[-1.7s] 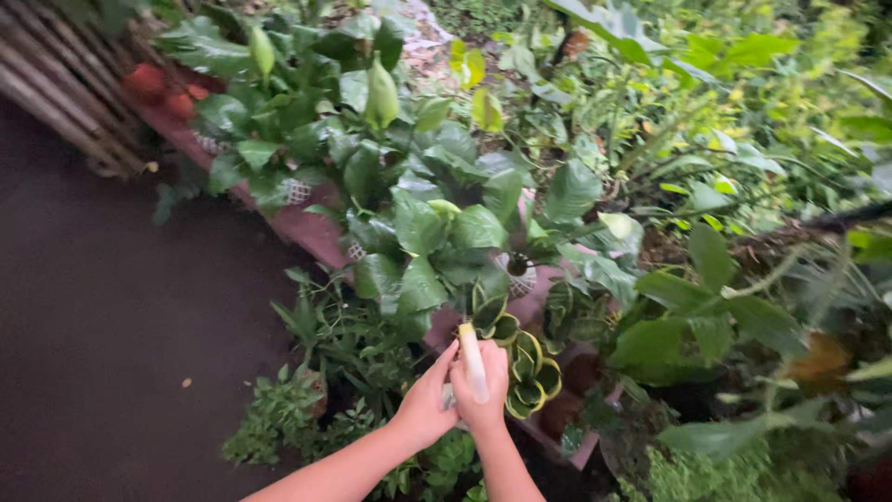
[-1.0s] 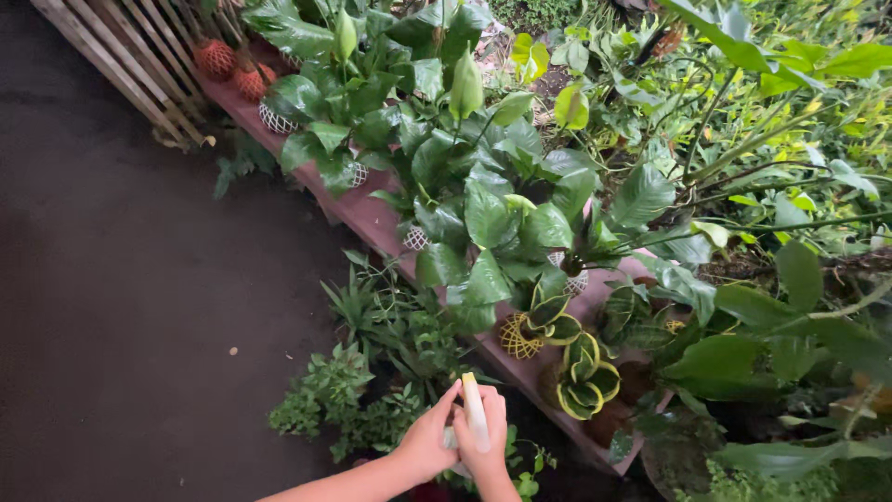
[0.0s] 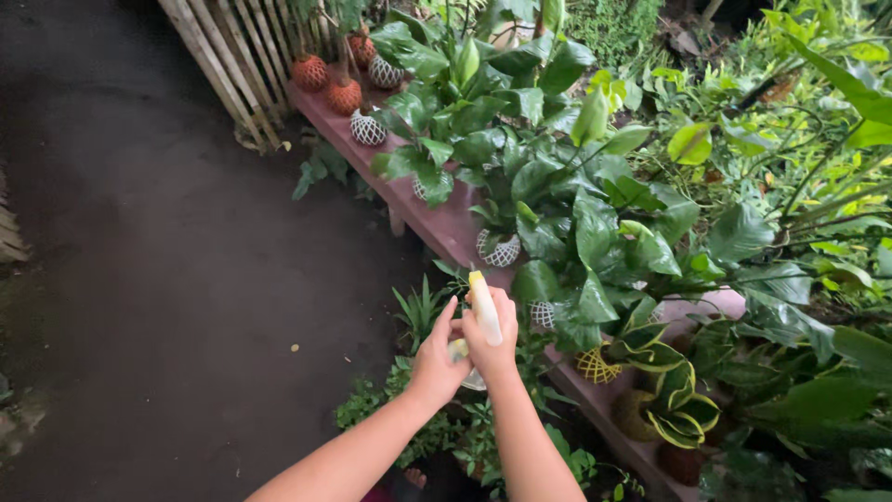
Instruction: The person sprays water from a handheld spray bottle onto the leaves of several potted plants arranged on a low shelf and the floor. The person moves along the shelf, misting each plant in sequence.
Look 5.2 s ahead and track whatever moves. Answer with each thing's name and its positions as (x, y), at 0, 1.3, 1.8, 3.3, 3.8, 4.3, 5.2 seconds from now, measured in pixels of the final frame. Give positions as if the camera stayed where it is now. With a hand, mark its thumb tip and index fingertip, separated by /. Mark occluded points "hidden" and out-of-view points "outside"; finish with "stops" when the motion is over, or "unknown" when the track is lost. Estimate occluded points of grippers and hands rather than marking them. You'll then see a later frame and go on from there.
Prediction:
white spray bottle with yellow nozzle: (477, 330) (507, 328) (526, 416) outside outside outside outside
left hand: (475, 356)/(452, 298) (487, 348)/(490, 292) (507, 433)/(520, 376) outside outside outside outside
right hand: (468, 314)/(475, 296) (503, 301)/(515, 291) (521, 399)/(537, 390) outside outside outside outside

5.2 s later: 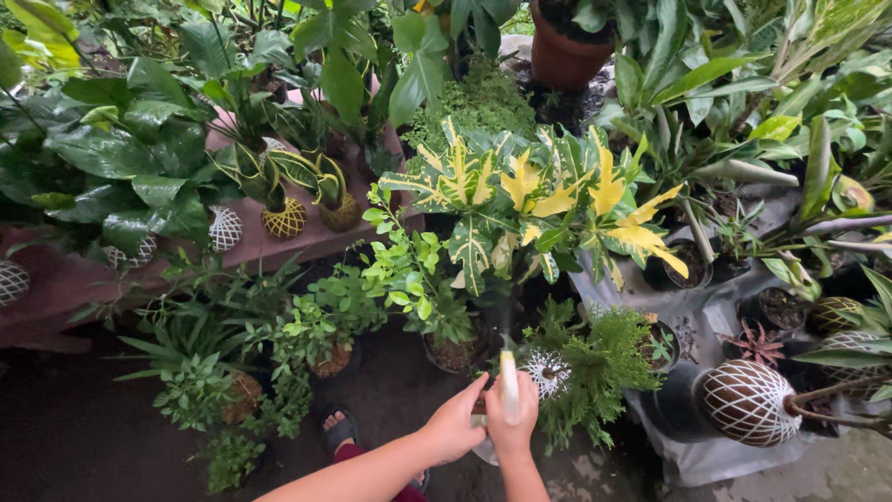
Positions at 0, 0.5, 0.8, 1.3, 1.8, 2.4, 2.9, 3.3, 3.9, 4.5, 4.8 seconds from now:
white spray bottle with yellow nozzle: (503, 402) (493, 380) (474, 356) (514, 321) (531, 328) (498, 317) (490, 361) (473, 428) outside outside outside
left hand: (488, 430)/(487, 373) (478, 415)/(478, 358) (464, 392)/(464, 336) (488, 359)/(498, 307) (496, 358)/(516, 312) (481, 351)/(489, 299) (464, 389)/(478, 332) (451, 457)/(472, 398) outside outside outside
right hand: (493, 387)/(501, 378) (483, 366)/(490, 356) (467, 340)/(471, 328) (507, 300)/(520, 289) (525, 309)/(533, 303) (490, 305)/(499, 295) (485, 344)/(499, 333) (469, 412)/(481, 403) outside outside outside

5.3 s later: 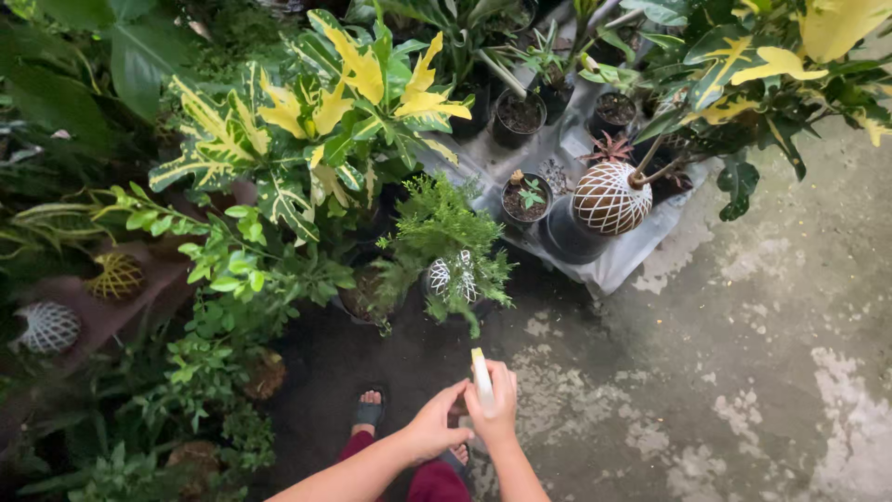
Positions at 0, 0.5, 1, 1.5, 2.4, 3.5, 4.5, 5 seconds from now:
white spray bottle with yellow nozzle: (479, 392) (454, 370) (455, 383) (469, 377) (468, 416) (422, 387) (454, 400) (457, 417)
left hand: (471, 438)/(471, 381) (457, 412)/(449, 367) (461, 418)/(456, 391) (467, 425)/(459, 376) (468, 469)/(461, 417) (428, 437)/(418, 390) (450, 455)/(444, 399) (455, 472)/(451, 431)
right hand: (471, 386)/(478, 371) (445, 365)/(448, 348) (444, 378)/(446, 363) (458, 365)/(461, 352) (457, 410)/(462, 395) (411, 378)/(413, 368) (444, 385)/(450, 375) (445, 415)/(449, 401)

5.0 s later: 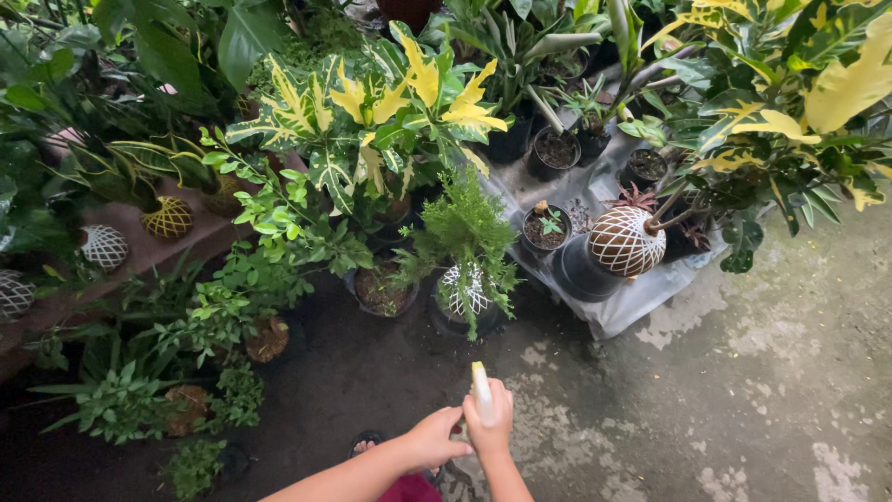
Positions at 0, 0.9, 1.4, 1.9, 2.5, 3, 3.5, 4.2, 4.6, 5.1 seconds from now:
white spray bottle with yellow nozzle: (481, 403) (467, 365) (447, 385) (484, 362) (368, 423) outside outside outside hidden outside
left hand: (470, 452)/(472, 416) (461, 408)/(459, 366) (446, 424)/(444, 387) (468, 416)/(460, 358) (365, 469)/(356, 423) outside outside outside unknown
right hand: (470, 398)/(476, 386) (459, 353)/(465, 342) (436, 372)/(441, 362) (472, 347)/(481, 337) (356, 419)/(358, 401) outside outside unknown

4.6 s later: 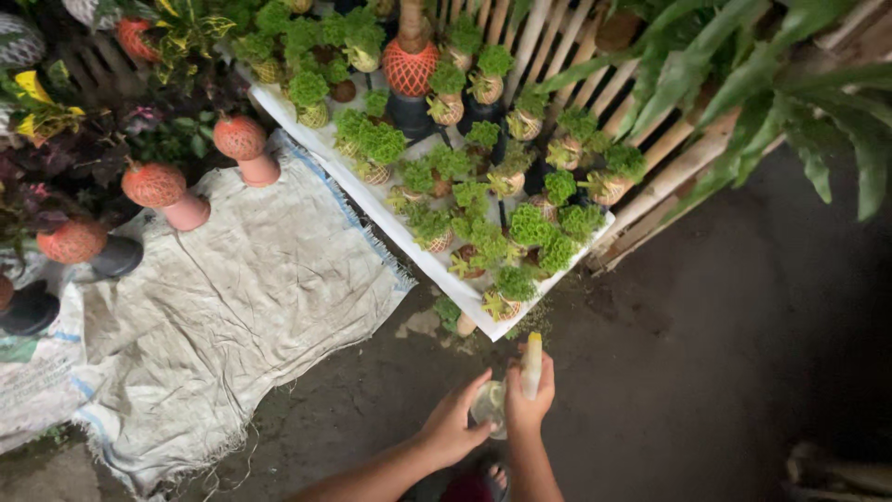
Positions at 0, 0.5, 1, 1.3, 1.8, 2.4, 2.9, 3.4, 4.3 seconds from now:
white spray bottle with yellow nozzle: (511, 388) (546, 352) (564, 310) (552, 279) (577, 279) (580, 264) (595, 219) (558, 229) (678, 268)
left hand: (493, 425)/(487, 368) (535, 366)/(521, 333) (554, 337)/(535, 314) (554, 321)/(534, 299) (550, 314)/(534, 293) (550, 305)/(541, 284) (554, 281)/(543, 262) (555, 281)/(539, 261) (661, 279)/(675, 259)
right hand: (513, 365)/(526, 349) (539, 326)/(544, 320) (552, 302)/(556, 292) (537, 269)/(540, 255) (565, 261)/(567, 253) (573, 251)/(578, 242) (590, 206)/(600, 193) (557, 209)/(559, 195) (676, 261)/(691, 244)

